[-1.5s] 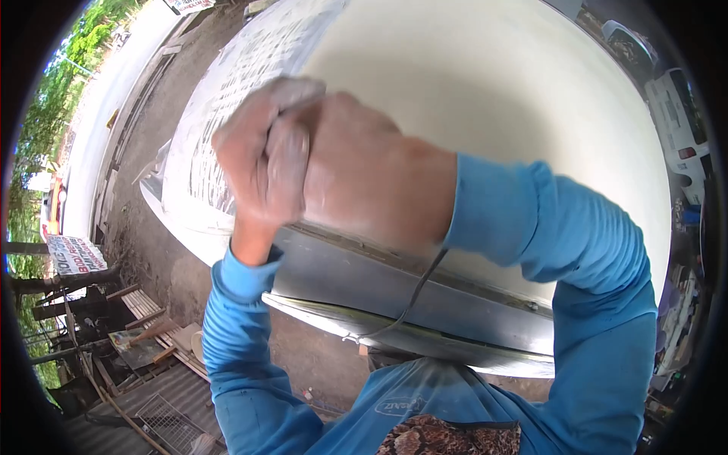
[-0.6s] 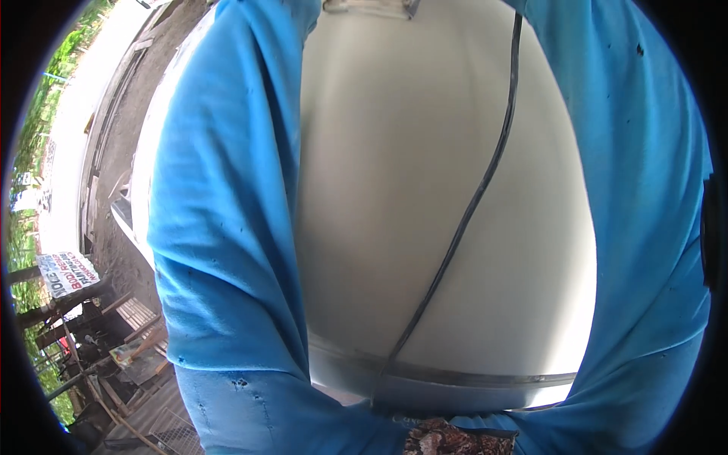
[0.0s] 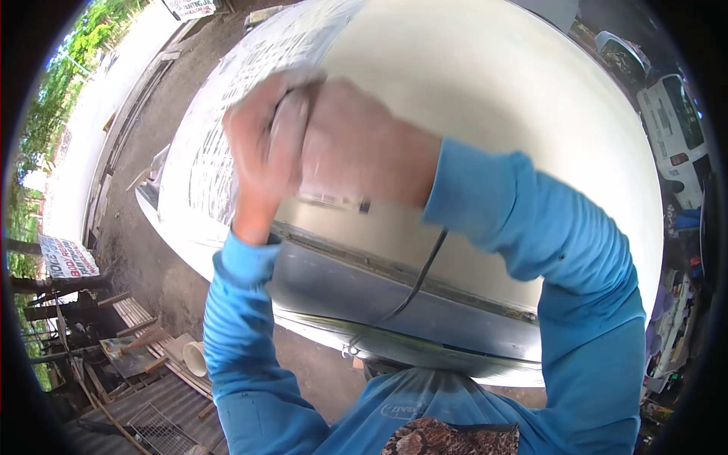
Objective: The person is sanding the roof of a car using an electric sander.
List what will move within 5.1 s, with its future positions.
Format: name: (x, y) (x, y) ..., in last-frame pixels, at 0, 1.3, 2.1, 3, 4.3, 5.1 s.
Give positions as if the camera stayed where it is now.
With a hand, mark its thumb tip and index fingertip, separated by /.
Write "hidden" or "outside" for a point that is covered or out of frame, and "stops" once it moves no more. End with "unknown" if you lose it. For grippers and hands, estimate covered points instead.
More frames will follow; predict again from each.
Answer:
orange and grey corded electric sander: (336, 199) (389, 43) (373, 68) (315, 220) (385, 35) (343, 117)
left hand: (302, 95)/(315, 76) outside outside (287, 126)/(294, 101) outside (333, 17)/(336, 23)
right hand: (313, 159)/(315, 158) (370, 33)/(372, 26) (352, 41)/(355, 27) (290, 178)/(282, 164) (369, 44)/(375, 34) (326, 89)/(339, 78)

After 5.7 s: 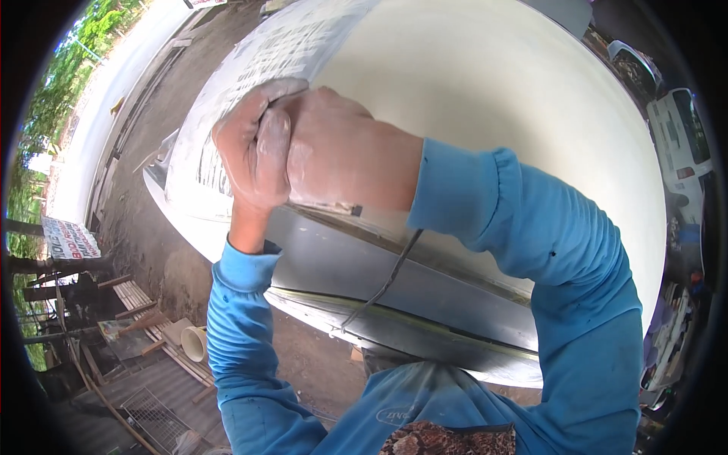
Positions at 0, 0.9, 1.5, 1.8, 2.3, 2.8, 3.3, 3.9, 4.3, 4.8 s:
orange and grey corded electric sander: (328, 206) (380, 26) (345, 99) (378, 94) (422, 90) (444, 35) (445, 59) (449, 131) (447, 197) (468, 48)
right hand: (309, 167)/(310, 168) (372, 46)/(380, 41) (319, 79)/(327, 68) (327, 218)/(330, 213) (390, 88)/(390, 74) (424, 62)/(428, 54) (430, 49)/(438, 42) (372, 219)/(378, 213) (422, 148)/(429, 135) (467, 56)/(469, 43)

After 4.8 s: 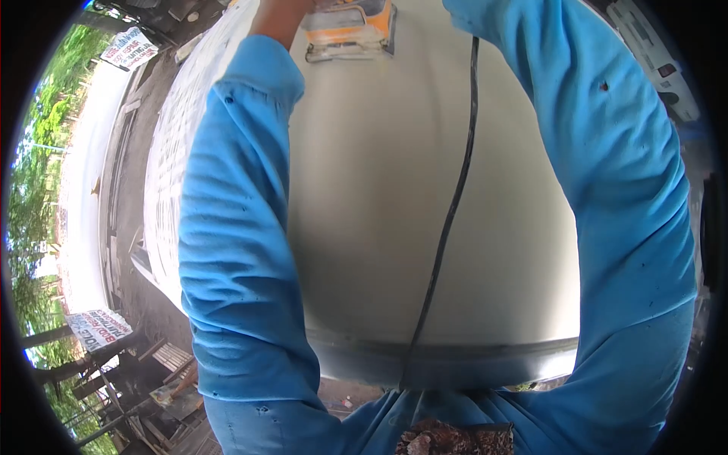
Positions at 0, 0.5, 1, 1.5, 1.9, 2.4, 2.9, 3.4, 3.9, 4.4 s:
orange and grey corded electric sander: (350, 27) (372, 8) (375, 66) (386, 169) (390, 323) (427, 157) (389, 21) (393, 71) (384, 204) (294, 225)
left hand: outside outside outside (390, 43)/(370, 33) (399, 276)/(375, 222) (449, 19)/(428, 12) outside outside (377, 65)/(378, 42) (276, 183)/(257, 118)
right hand: (356, 37)/(356, 18) (359, 6)/outside (360, 36)/(357, 16) (356, 130)/(340, 89) (359, 291)/(343, 260) (397, 112)/(392, 75) outside (363, 38)/(363, 17) (346, 153)/(352, 127) (560, 182)/(566, 145)

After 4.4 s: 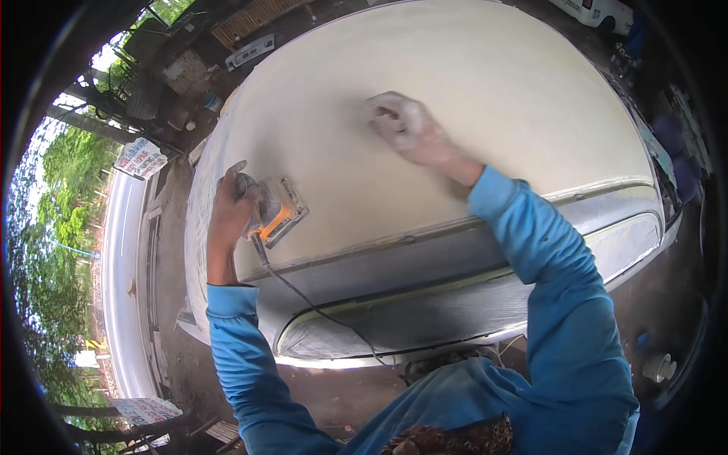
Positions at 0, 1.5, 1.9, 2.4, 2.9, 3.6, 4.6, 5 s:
orange and grey corded electric sander: (270, 210) (289, 116) (236, 186) (349, 121) (352, 108) (365, 160) (387, 108) (364, 116)
left hand: (254, 184)/(244, 163) (287, 91)/(275, 84) (226, 163)/(214, 159) (348, 94)/(342, 87) (352, 79)/(344, 71) (354, 126)/(338, 117) (382, 59)/(365, 65) (346, 73)/(337, 73)
right hand: (377, 122)/(372, 105) (541, 111)/(539, 100) (538, 111)/(536, 97) (532, 111)/(529, 99) (534, 110)/(531, 97) (529, 116)/(524, 103) (454, 95)/(447, 47) (347, 109)/(328, 59)

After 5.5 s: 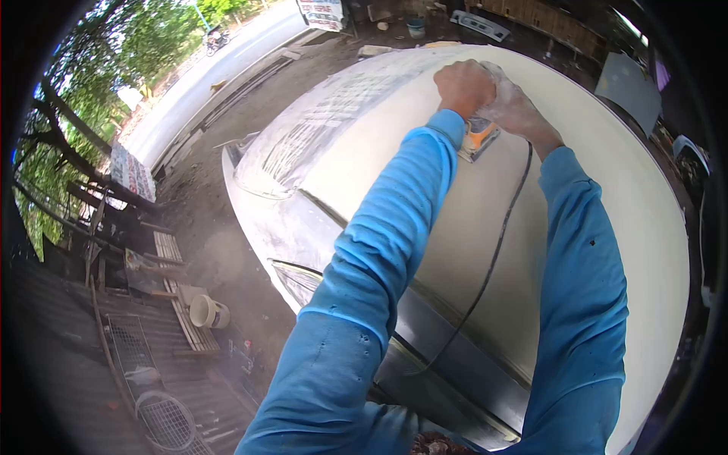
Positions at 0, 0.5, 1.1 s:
orange and grey corded electric sander: (479, 131) (590, 209) (590, 209)
left hand: (482, 79)/(472, 76) (620, 177)/(616, 162) (615, 157)/(618, 149)
right hand: (466, 104)/(479, 61) (596, 192)/(616, 157) (587, 179)/(620, 152)

